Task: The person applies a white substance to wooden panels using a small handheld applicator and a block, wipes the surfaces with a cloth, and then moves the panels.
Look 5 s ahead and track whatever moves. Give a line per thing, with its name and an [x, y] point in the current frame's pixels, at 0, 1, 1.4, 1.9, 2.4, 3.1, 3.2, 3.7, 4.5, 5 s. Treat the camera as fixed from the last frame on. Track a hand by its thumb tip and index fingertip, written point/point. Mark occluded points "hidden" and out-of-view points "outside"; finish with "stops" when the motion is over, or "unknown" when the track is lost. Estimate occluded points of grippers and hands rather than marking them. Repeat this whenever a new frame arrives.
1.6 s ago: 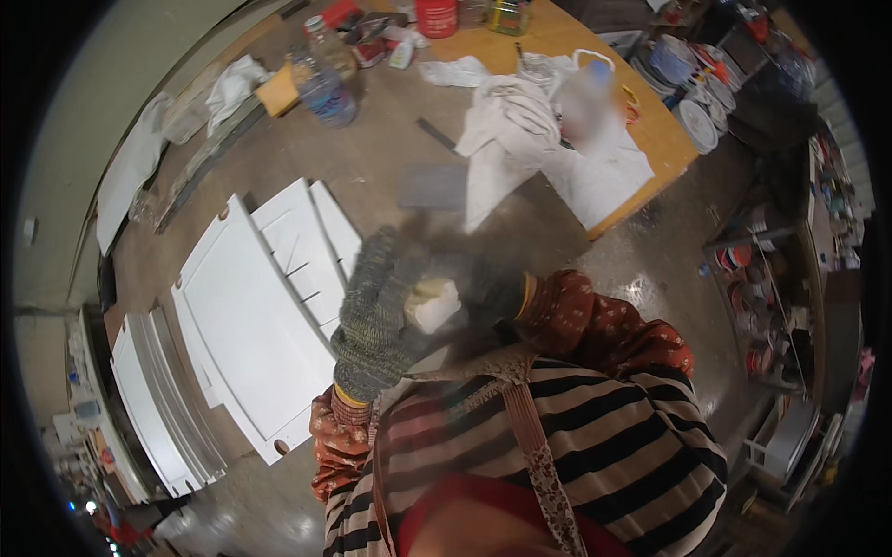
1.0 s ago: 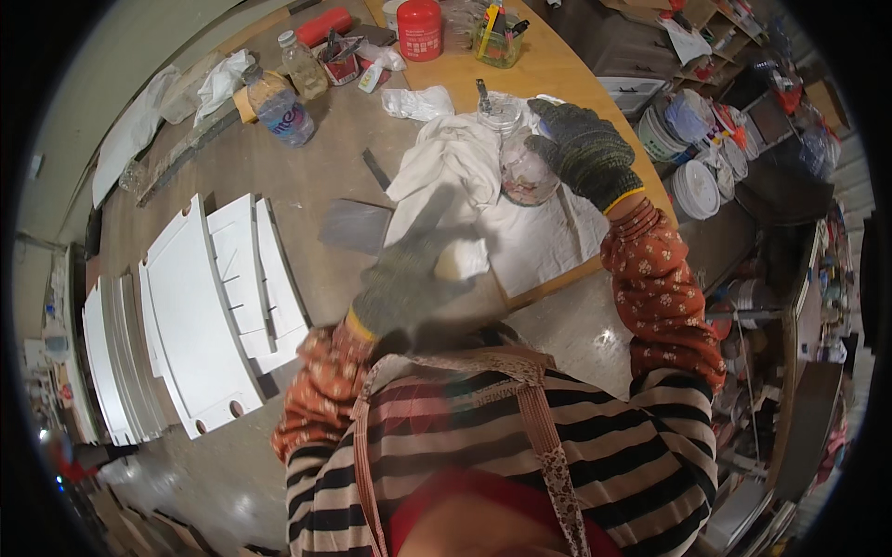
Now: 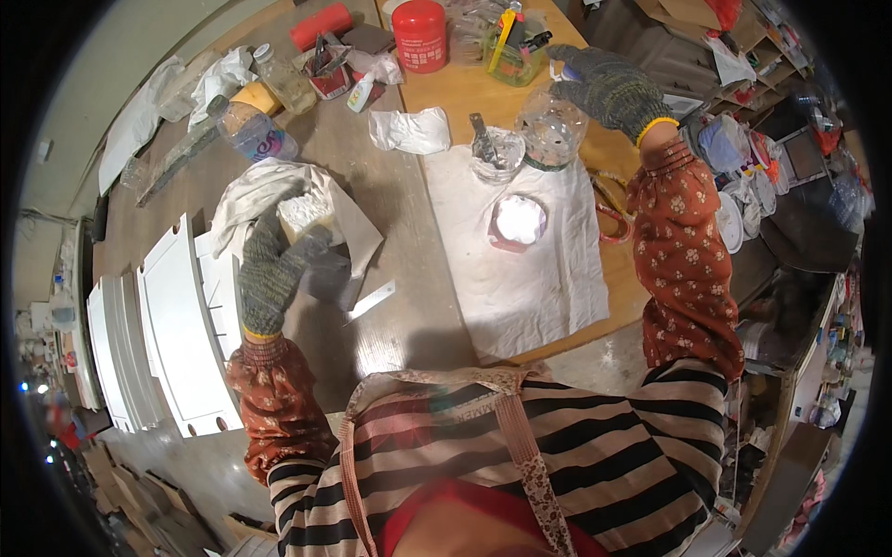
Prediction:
yellow sponge block with white paste: [309, 217] [407, 270] [443, 261] [461, 264] [474, 247] [471, 243] [464, 247] [441, 241] [440, 249] [427, 253]
clear plastic jug with blue cap and white handle: [552, 123] [522, 92] stops
small metal applicator blade: [482, 136] [493, 145] [535, 175] [547, 195] [556, 211] [523, 236] [522, 233] [486, 253] [490, 245] [483, 266]
left hand: [322, 234]/[292, 190] [420, 282]/[405, 244] [454, 285]/[440, 242] [473, 289]/[454, 253] [495, 268]/[471, 232] [473, 264]/[458, 218] [468, 263]/[451, 218] [464, 260]/[439, 225] [453, 274]/[423, 223] [439, 277]/[410, 232]
right hand: [557, 86]/[557, 54] [492, 128]/[496, 116] [542, 154]/[531, 141] [533, 219]/[522, 210] [584, 208]/[570, 196] [544, 247]/[537, 228] [546, 243]/[538, 223] [517, 280]/[503, 259] [517, 258]/[512, 254] [534, 278]/[517, 264]

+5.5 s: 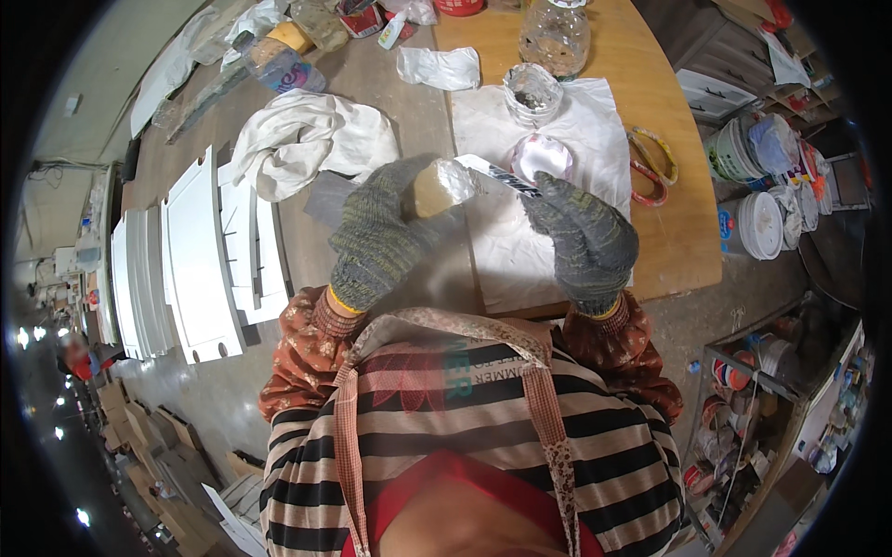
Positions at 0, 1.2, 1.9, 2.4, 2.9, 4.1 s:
yellow sponge block with white paste: [442, 188] [431, 179] [422, 177] [433, 187] [406, 165] [343, 206]
clear plastic jug with blue cap and white handle: [555, 36] [555, 36] [555, 36] [555, 36] [555, 36] [566, 9]
small metal applicator blade: [502, 175] [471, 189] [471, 203] [475, 191] [479, 182] [522, 91]
left hand: [452, 215]/[426, 163] [448, 203]/[415, 153] [434, 201]/[407, 156] [449, 212]/[423, 163] [422, 187]/[405, 159] [364, 219]/[340, 192]
right hand: [548, 216]/[545, 189] [514, 204]/[500, 183] [499, 251]/[489, 219] [526, 201]/[511, 178] [516, 244]/[507, 204] outside

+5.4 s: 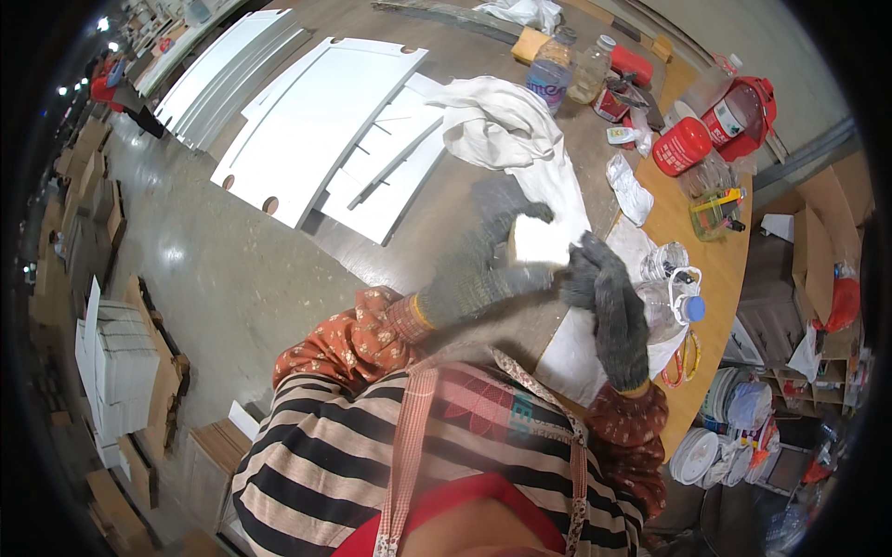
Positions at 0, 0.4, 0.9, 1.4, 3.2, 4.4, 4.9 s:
yellow sponge block with white paste: [537, 244] [469, 264] [435, 139] [363, 130] [275, 174] [413, 73] [397, 75]
white cabinet door panel with round holes: [315, 125] [315, 125] [315, 125] [303, 138] [278, 121] [308, 166] [310, 167]
left hand: [557, 283]/[541, 223] [459, 268]/[466, 205] [252, 232]/[261, 223] [284, 214]/[295, 209] [255, 189]/[251, 172] [225, 251]/[227, 234] [228, 260]/[232, 244]
right hand: [599, 280]/[594, 245] [490, 274]/[480, 239] [458, 129]/[440, 124] [362, 128]/[378, 107] [276, 207]/[258, 165] [406, 83]/[433, 49] [393, 89]/[401, 53]

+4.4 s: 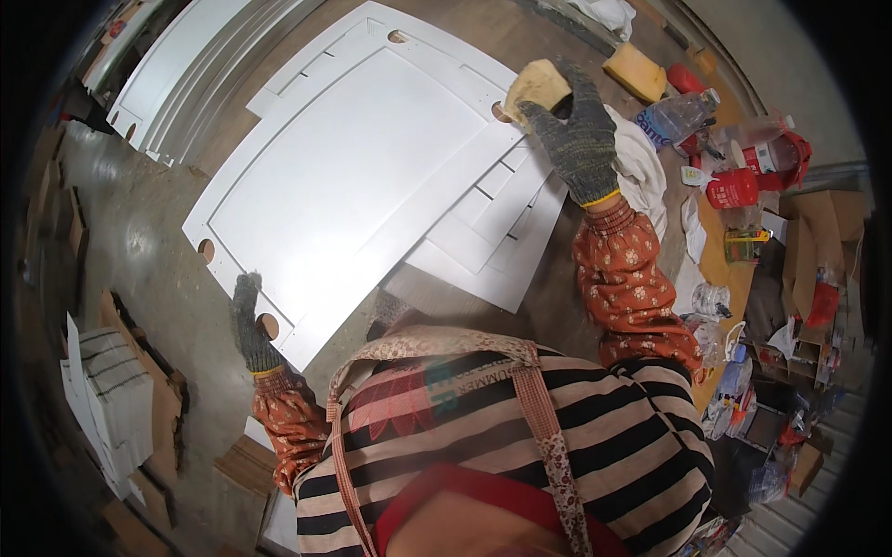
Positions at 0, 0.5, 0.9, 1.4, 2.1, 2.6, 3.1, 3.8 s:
yellow sponge block with white paste: [535, 92] [511, 86] [518, 80] [532, 106] [536, 114] [529, 134] [577, 132] hidden
white cabinet door panel with round holes: [348, 181] [346, 179] [343, 181] [310, 177] [302, 187] [315, 200] [316, 153] [357, 165]
left hand: [246, 303]/[242, 278] [251, 310]/[248, 286] [252, 319]/[245, 298] [244, 350]/[241, 336] [239, 370]/[231, 354] [256, 372]/[245, 355] [237, 320]/[225, 300] [263, 293]/[245, 264]
right hand: [529, 106]/[561, 65] [504, 105]/[519, 58] [513, 104]/[531, 52] [525, 127]/[554, 81] [527, 131]/[553, 92] [548, 160]/[539, 132] [557, 151]/[581, 121] [742, 264]/[751, 255]

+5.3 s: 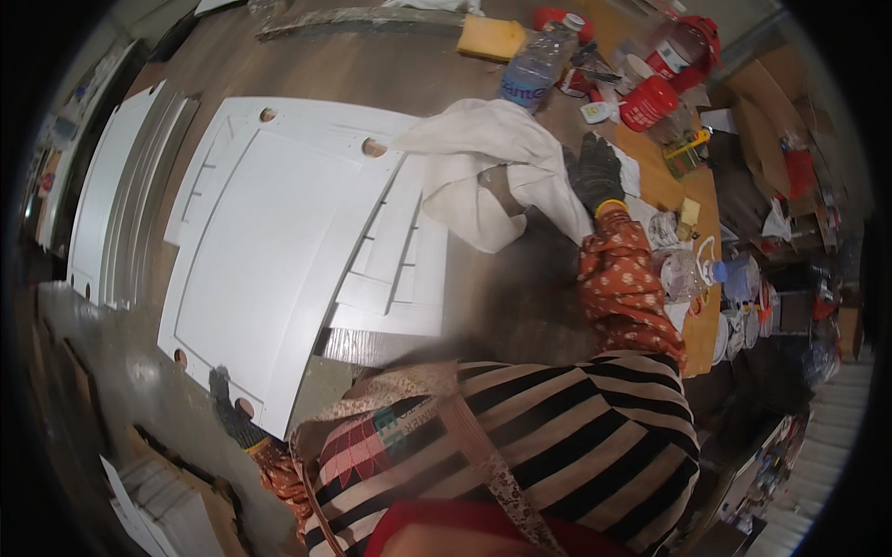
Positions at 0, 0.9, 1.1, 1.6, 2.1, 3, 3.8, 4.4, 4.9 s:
large white wiping cloth: [495, 167] [352, 134] [362, 143] [334, 148] [338, 138] [287, 298] [442, 102] [384, 116] [367, 158]
white cabinet door panel with round holes: [272, 258] [278, 259] [276, 263] [276, 263] [276, 265] [246, 272] [240, 265] [267, 259] [273, 271]
left hand: [228, 389]/[217, 372] [230, 388]/[228, 369] [233, 386]/[228, 367] [240, 393]/[227, 371] [243, 395]/[229, 371] [227, 381]/[212, 366] [242, 403]/[219, 392] [237, 399]/[228, 382] [243, 396]/[230, 377]
right hand: [570, 150]/[591, 135] [391, 129]/[357, 106] [368, 155]/[346, 150] [369, 151]/[349, 132] [367, 139]/[361, 123] [301, 387]/[269, 369] [455, 107]/[461, 74] [418, 118]/[396, 85] [342, 208]/[330, 190]

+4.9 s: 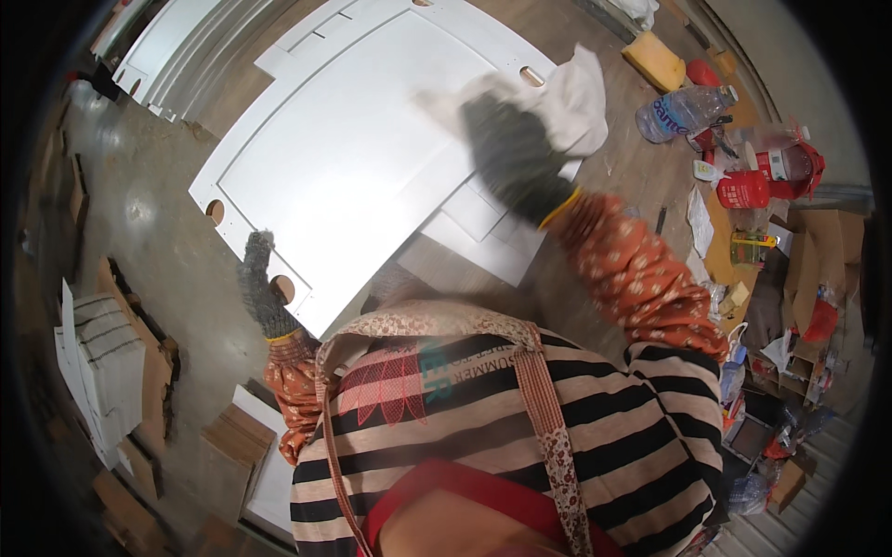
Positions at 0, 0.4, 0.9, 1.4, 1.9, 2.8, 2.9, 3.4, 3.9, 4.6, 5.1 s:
large white wiping cloth: [557, 100] [554, 96] [666, 132] [557, 91] [457, 212] [577, 112] [584, 137] [605, 147] [639, 121] [610, 108] [563, 105]
white cabinet door panel with round holes: [362, 150] [356, 147] [335, 120] [344, 143] [346, 132] [378, 141] [388, 145] [419, 117] [431, 122] [425, 109] [429, 106]
left hand: [260, 262]/[254, 237] [265, 260]/[266, 238] [272, 277]/[248, 256] [304, 290]/[262, 268] [270, 261]/[254, 237] [251, 244]/[250, 220] [255, 232]/[254, 205] [325, 189]/[305, 151] [374, 202]/[365, 165] [325, 129]/[313, 104] [356, 173]/[324, 147]
right hand: [483, 127]/[479, 104] [508, 124]/[493, 89] [717, 134]/[711, 101] [518, 121]/[516, 100] [354, 283]/[352, 264] [579, 136]/[589, 105] [562, 158]/[567, 134] [571, 162]/[570, 134] [625, 134]/[628, 113] [636, 117]/[636, 75] [561, 133]/[564, 94]

